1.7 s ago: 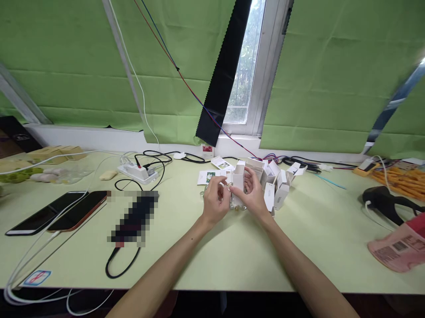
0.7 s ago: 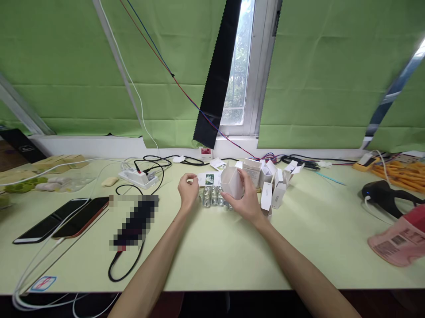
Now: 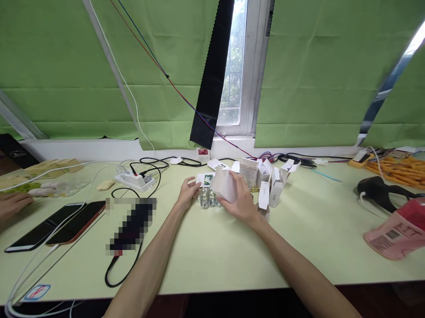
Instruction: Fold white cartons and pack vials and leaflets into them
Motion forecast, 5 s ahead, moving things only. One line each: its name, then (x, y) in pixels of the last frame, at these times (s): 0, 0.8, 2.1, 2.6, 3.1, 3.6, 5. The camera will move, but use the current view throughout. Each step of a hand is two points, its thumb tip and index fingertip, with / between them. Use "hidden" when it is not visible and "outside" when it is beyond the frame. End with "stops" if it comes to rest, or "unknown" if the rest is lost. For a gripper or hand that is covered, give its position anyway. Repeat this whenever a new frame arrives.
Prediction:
plain white carton: (224, 185) (214, 193) (224, 179) (225, 178) (225, 180) (227, 181) (235, 183)
white carton with green flower picture: (207, 180) (208, 182) (202, 175) (198, 172) (198, 169) (200, 168) (214, 171)
left hand: (203, 182)/(196, 178) (205, 186)/(202, 182) (196, 180)/(203, 178) (192, 179)/(200, 177) (192, 178)/(198, 177) (188, 175)/(192, 175) (201, 175)/(196, 175)
right hand: (219, 196)/(228, 170) (215, 207)/(217, 180) (230, 191)/(229, 169) (231, 191)/(229, 169) (232, 193)/(225, 173) (230, 192)/(226, 176) (230, 186)/(239, 164)

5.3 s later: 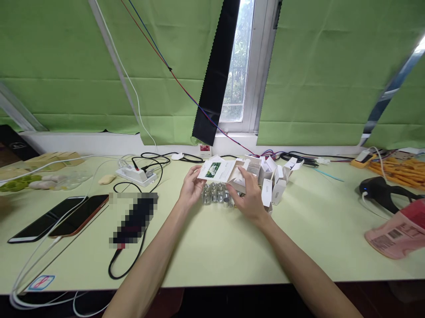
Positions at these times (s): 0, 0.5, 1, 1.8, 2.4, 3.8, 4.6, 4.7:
left hand: (202, 169)/(199, 167) (196, 166)/(196, 163) (198, 166)/(202, 159) (196, 168)/(217, 164) (198, 167)/(214, 163) stops
right hand: (231, 185)/(238, 165) (226, 190)/(229, 175) (222, 197)/(224, 177) (215, 208)/(211, 187) (219, 200)/(215, 188) (224, 191)/(223, 184) (217, 196)/(224, 186) (217, 195)/(224, 186)

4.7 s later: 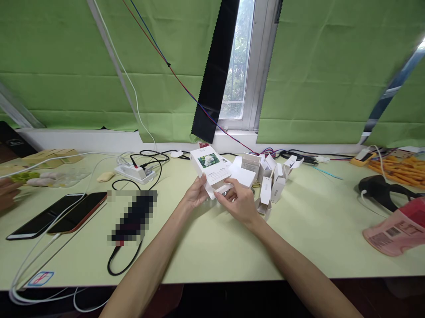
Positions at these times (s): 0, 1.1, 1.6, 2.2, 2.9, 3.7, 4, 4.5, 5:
left hand: (206, 172)/(212, 164) (211, 174)/(216, 164) (210, 174)/(215, 165) (210, 173)/(215, 164) (211, 175)/(215, 165) (211, 177)/(215, 165) (211, 178)/(215, 165) (211, 180)/(216, 167) (214, 184)/(220, 169)
right hand: (216, 193)/(223, 183) (219, 190)/(224, 186) (220, 189)/(223, 186) (221, 189)/(227, 184) (222, 188)/(229, 180) (226, 186)/(229, 178) (227, 185)/(229, 178) (230, 184)/(230, 177) (234, 181)/(235, 176)

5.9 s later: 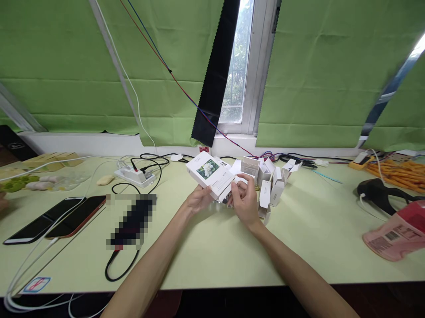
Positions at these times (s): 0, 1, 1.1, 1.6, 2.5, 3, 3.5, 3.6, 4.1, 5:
left hand: (212, 187)/(220, 173) (214, 190)/(223, 179) (215, 191)/(224, 180) (214, 190)/(224, 179) (210, 185)/(219, 174) (211, 186)/(220, 173) stops
right hand: (233, 183)/(236, 178) (235, 182)/(236, 178) (236, 182)/(236, 178) (234, 183)/(237, 178) (215, 199)/(230, 169) (215, 199)/(230, 170) stops

